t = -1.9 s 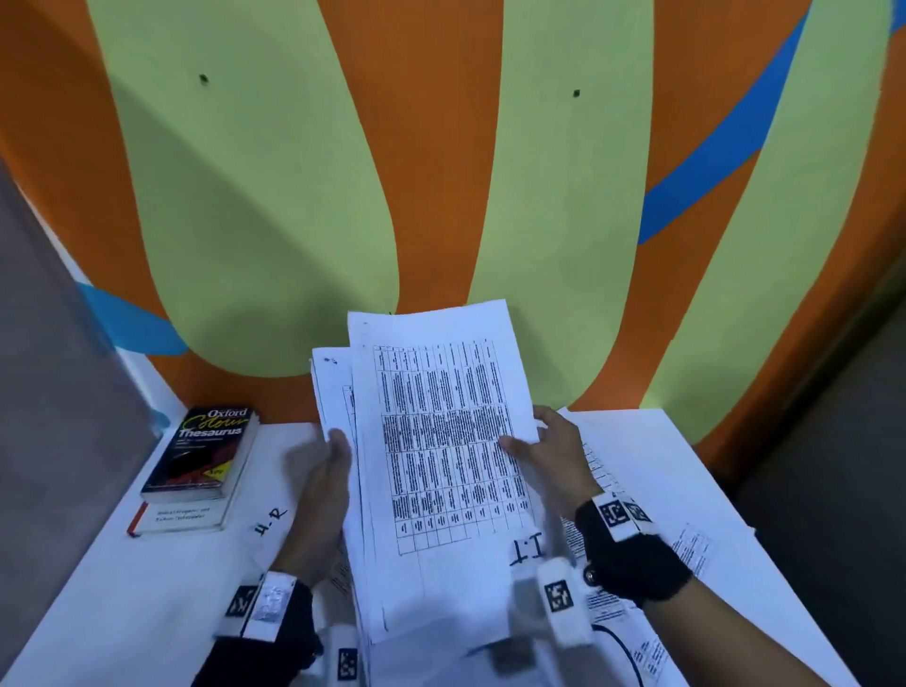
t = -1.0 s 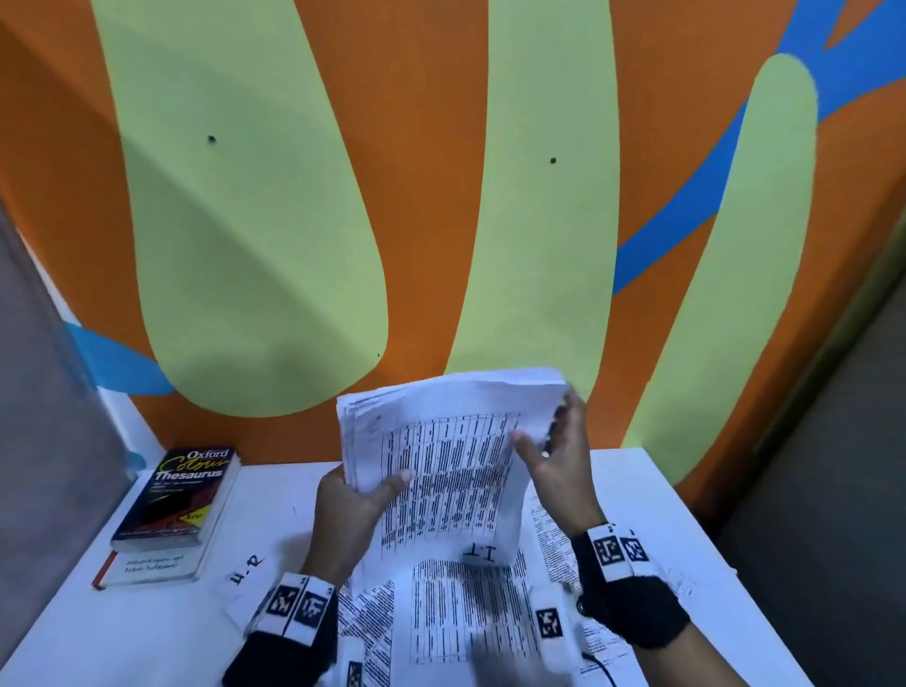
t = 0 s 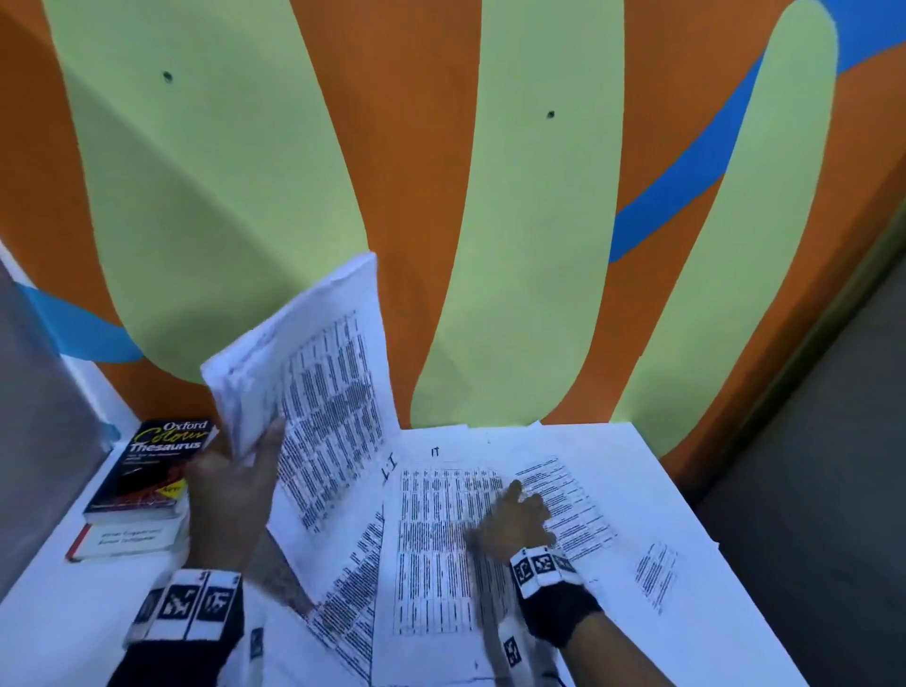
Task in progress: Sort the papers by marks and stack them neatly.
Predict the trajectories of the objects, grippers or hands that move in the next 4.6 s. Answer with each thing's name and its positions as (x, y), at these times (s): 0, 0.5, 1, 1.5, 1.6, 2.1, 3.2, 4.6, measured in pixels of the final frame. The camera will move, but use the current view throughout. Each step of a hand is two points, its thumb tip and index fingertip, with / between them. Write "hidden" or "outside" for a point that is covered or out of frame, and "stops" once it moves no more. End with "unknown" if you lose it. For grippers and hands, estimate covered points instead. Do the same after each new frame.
thick stack of printed papers: (319, 418) (225, 432) (183, 422) (195, 422) (198, 425) (230, 419) (266, 464) (403, 453)
printed sheet marked IT: (446, 552) (460, 503) (358, 588) (461, 494) (477, 489) (488, 573) (410, 457) hidden
left hand: (281, 424)/(272, 455) (173, 441)/(165, 468) (127, 437)/(122, 456) (144, 438)/(132, 427) (152, 440)/(138, 430) (181, 432)/(166, 432) (283, 451)/(279, 434) (366, 439)/(351, 452)
right hand: (464, 531)/(515, 491) (487, 459)/(508, 459) (408, 527)/(412, 526) (501, 428)/(511, 441) (514, 416)/(523, 423) (480, 497)/(471, 484) (472, 410)/(465, 410) (468, 394)/(473, 383)

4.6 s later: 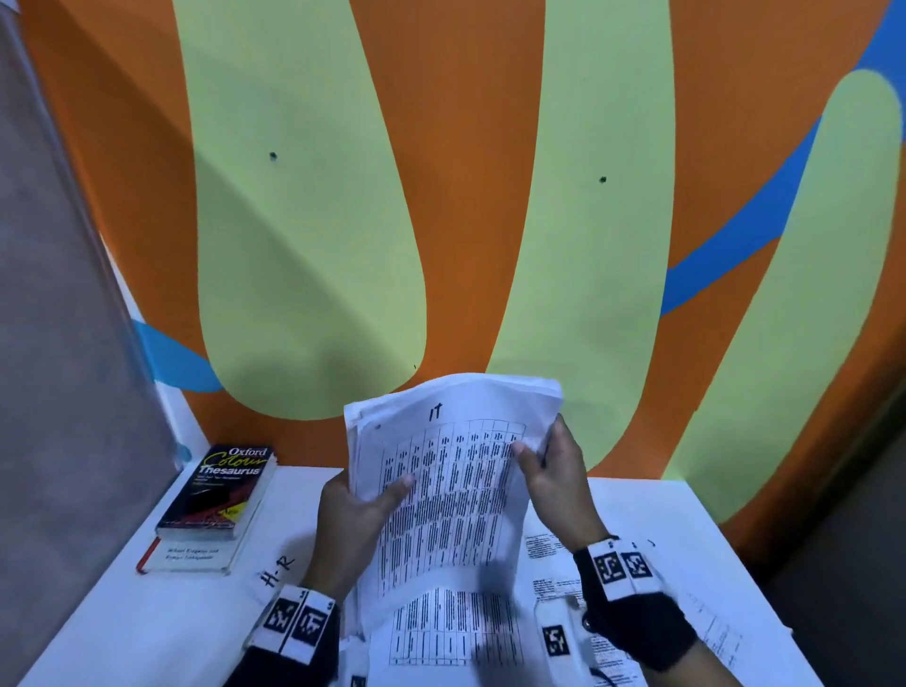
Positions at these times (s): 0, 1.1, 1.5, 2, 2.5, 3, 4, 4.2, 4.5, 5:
thick stack of printed papers: (450, 496) (286, 472) (299, 469) (319, 472) (320, 457) (346, 452) (334, 446) (332, 448) (319, 448) (343, 463)
unmarked printed table sheet: (453, 630) (486, 568) (550, 652) outside (605, 678) (557, 640) (547, 634) (534, 618) (498, 497) (442, 468)
left hand: (416, 479)/(402, 491) (246, 472)/(240, 491) (261, 476)/(252, 479) (277, 478)/(267, 476) (285, 463)/(279, 464) (306, 461)/(293, 451) (296, 461)/(290, 469) (291, 460)/(281, 450) (290, 454)/(281, 450) (359, 466)/(371, 464)
right hand: (515, 441)/(521, 430) (533, 535)/(538, 533) (577, 581)/(571, 590) (538, 627)/(526, 593) (590, 576)/(577, 573) (541, 558)/(522, 542) (517, 551)/(501, 543) (512, 536)/(495, 525) (527, 456)/(530, 451) (490, 434)/(486, 437)

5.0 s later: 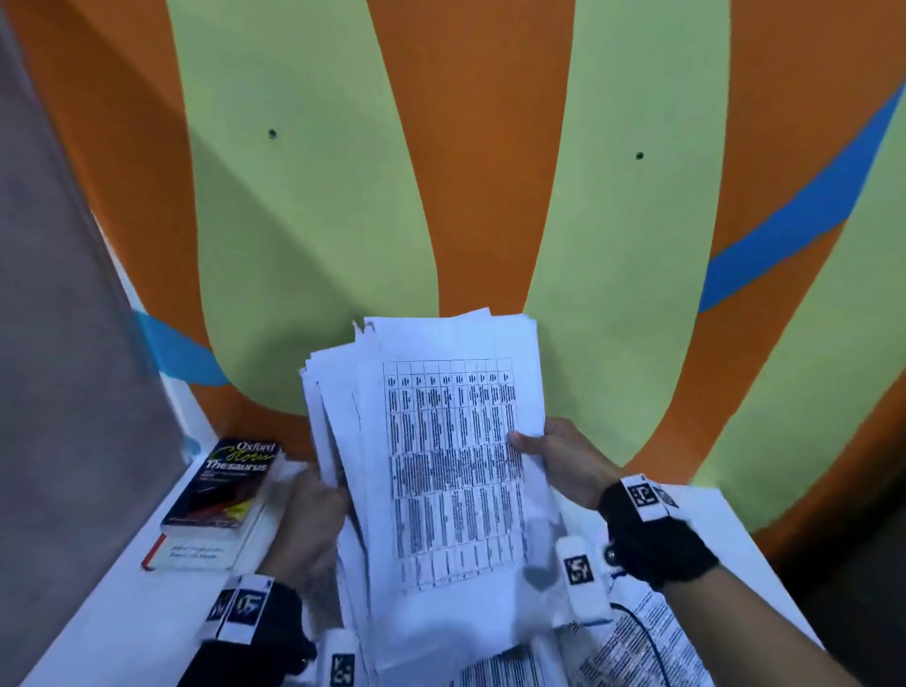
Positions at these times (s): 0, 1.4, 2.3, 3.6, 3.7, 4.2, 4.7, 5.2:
thick stack of printed papers: (347, 467) (454, 479) (453, 462) (417, 450) (418, 449) (420, 447) (421, 443) (412, 445)
printed sheet marked HR: (644, 644) (644, 644) (644, 644) (662, 680) (664, 683) outside (675, 609) (636, 667)
left hand: (364, 471)/(377, 470) (418, 442)/(390, 462) (426, 453)/(397, 467) (399, 460)/(380, 498) (398, 462)/(381, 499) (403, 460)/(382, 495) (404, 459)/(383, 496) (393, 462)/(370, 502)
right hand: (506, 438)/(501, 441) (533, 415)/(531, 389) (523, 456)/(535, 430) (656, 642)/(601, 612) (655, 657)/(611, 626) (682, 632)/(713, 577) (695, 523)/(706, 523) (635, 579)/(631, 568)

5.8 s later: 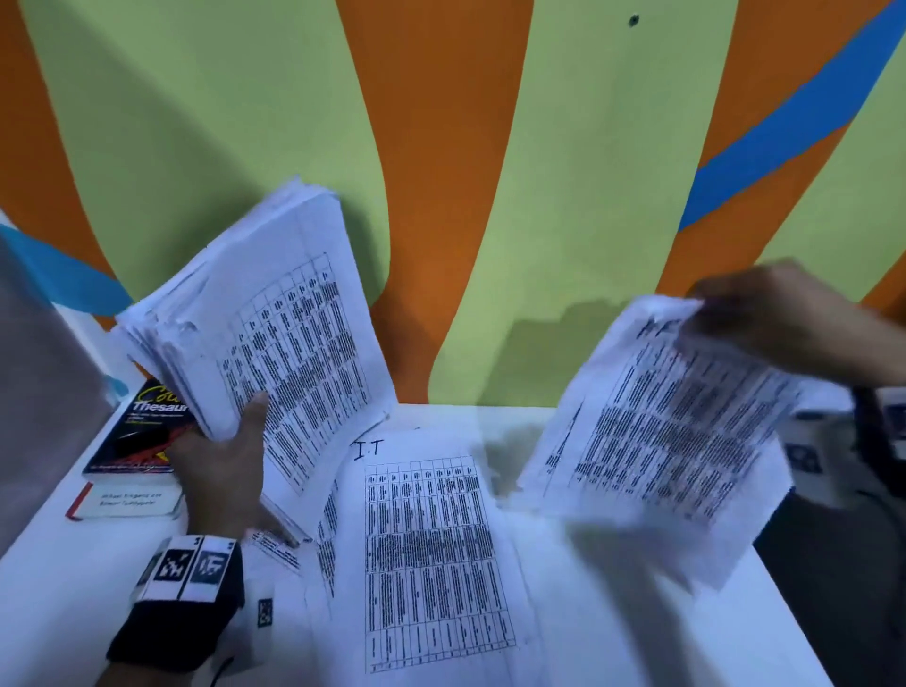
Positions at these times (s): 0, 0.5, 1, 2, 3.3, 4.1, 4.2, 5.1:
thick stack of printed papers: (280, 361) (237, 374) (217, 391) hidden (402, 421) (393, 402) (391, 402) (399, 375)
printed sheet marked I.T: (432, 559) (432, 559) (432, 559) (217, 461) hidden hidden hidden hidden
printed sheet marked HR: (665, 432) (503, 537) (480, 537) (377, 452) hidden hidden hidden hidden
left hand: (268, 388)/(258, 420) (225, 404)/(213, 424) (201, 420)/(189, 462) (283, 451)/(282, 437) (346, 416)/(292, 359) (339, 375)/(301, 344) (340, 378)/(290, 343) (324, 361)/(307, 382)
right hand: (693, 337)/(706, 339) (451, 418)/(451, 418) (453, 452)/(446, 449) (352, 310)/(376, 294) (481, 406)/(494, 355) (474, 339)/(540, 257) (465, 333)/(490, 255) (468, 355)/(487, 337)

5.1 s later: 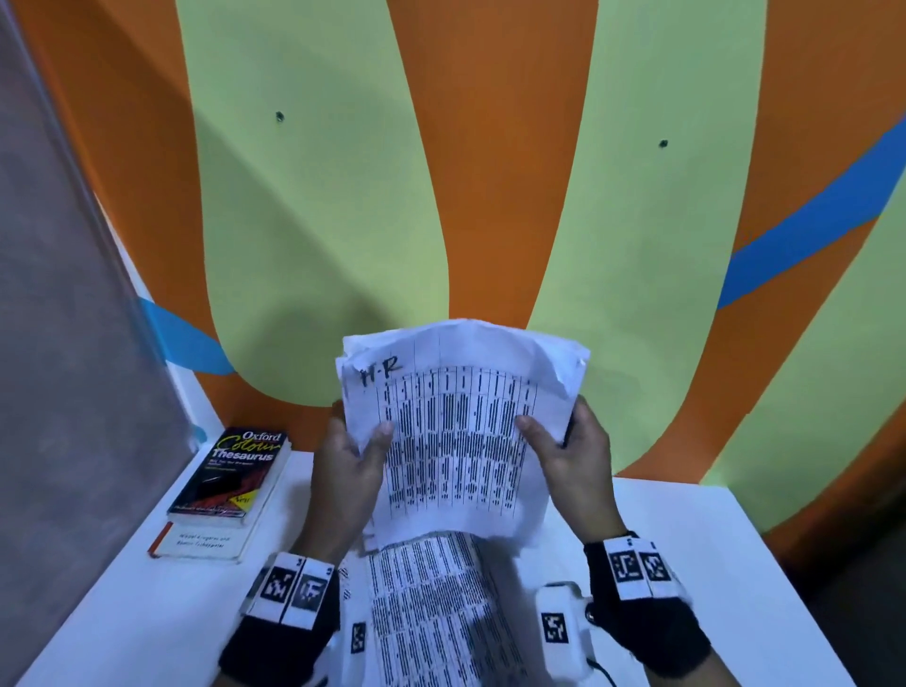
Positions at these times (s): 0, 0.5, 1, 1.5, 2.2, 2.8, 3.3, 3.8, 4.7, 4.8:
thick stack of printed papers: (456, 436) (415, 423) (267, 425) (224, 434) (201, 466) (329, 508) (459, 483) (476, 453) (478, 463) (477, 460)
printed sheet marked Admin: (436, 612) (436, 612) (407, 623) (411, 621) (390, 575) (433, 540) hidden hidden hidden hidden
printed sheet marked H.R: (347, 588) (347, 588) (347, 588) (347, 588) (339, 535) (349, 404) hidden hidden hidden hidden
left hand: (392, 421)/(376, 439) (356, 426)/(349, 450) (210, 433)/(189, 481) (158, 444)/(148, 485) (149, 466)/(113, 521) (363, 509)/(372, 494) (406, 477)/(399, 457) (409, 441)/(398, 462) (433, 430)/(408, 404) (427, 424)/(410, 434)
right hand: (519, 420)/(536, 404) (468, 472)/(500, 446) (463, 580)/(494, 541) (494, 519)/(517, 517) (480, 543)/(476, 502) (510, 495)/(501, 489) (525, 482)/(538, 456) (527, 438)/(556, 403) (548, 403)/(600, 338) (545, 412)/(596, 356)

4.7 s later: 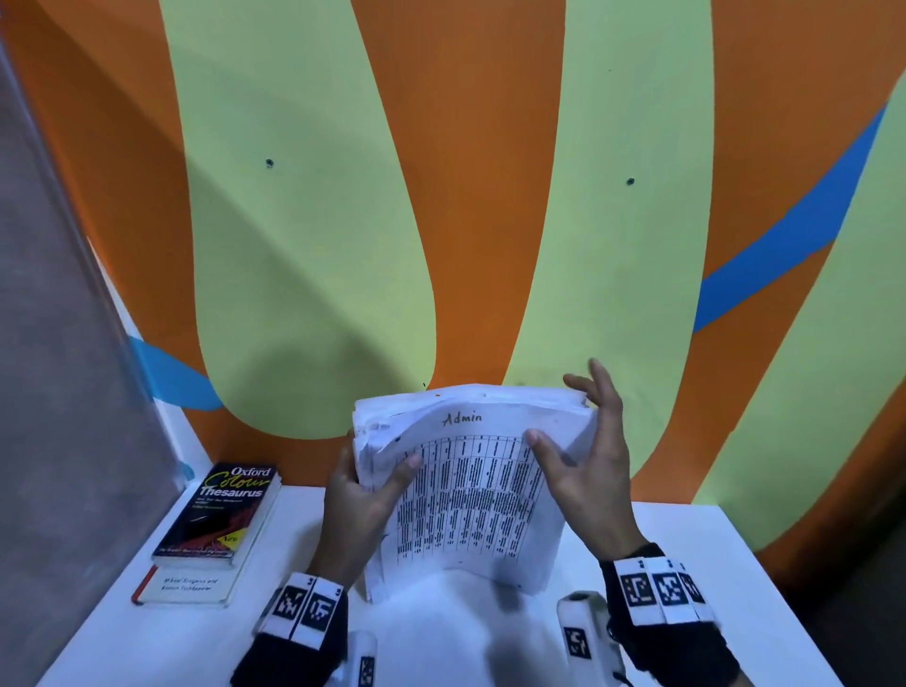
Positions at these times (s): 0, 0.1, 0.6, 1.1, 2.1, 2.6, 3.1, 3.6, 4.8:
thick stack of printed papers: (467, 493) (467, 490) (460, 495) (457, 471) (478, 477) (478, 517) (476, 526) (474, 533) (477, 512)
left hand: (421, 461)/(397, 435) (415, 455)/(400, 465) (428, 463)/(401, 475) (430, 441)/(406, 449) (375, 480)/(354, 470) (383, 494)/(355, 476) (375, 495)/(356, 470) (369, 490)/(356, 473) (404, 472)/(336, 409)
right hand: (534, 429)/(581, 365) (532, 438)/(578, 382) (525, 459)/(542, 420) (512, 451)/(535, 417) (582, 474)/(586, 464) (575, 521)/(587, 493) (579, 515)/(588, 500) (580, 502)/(590, 495) (575, 449)/(561, 438)

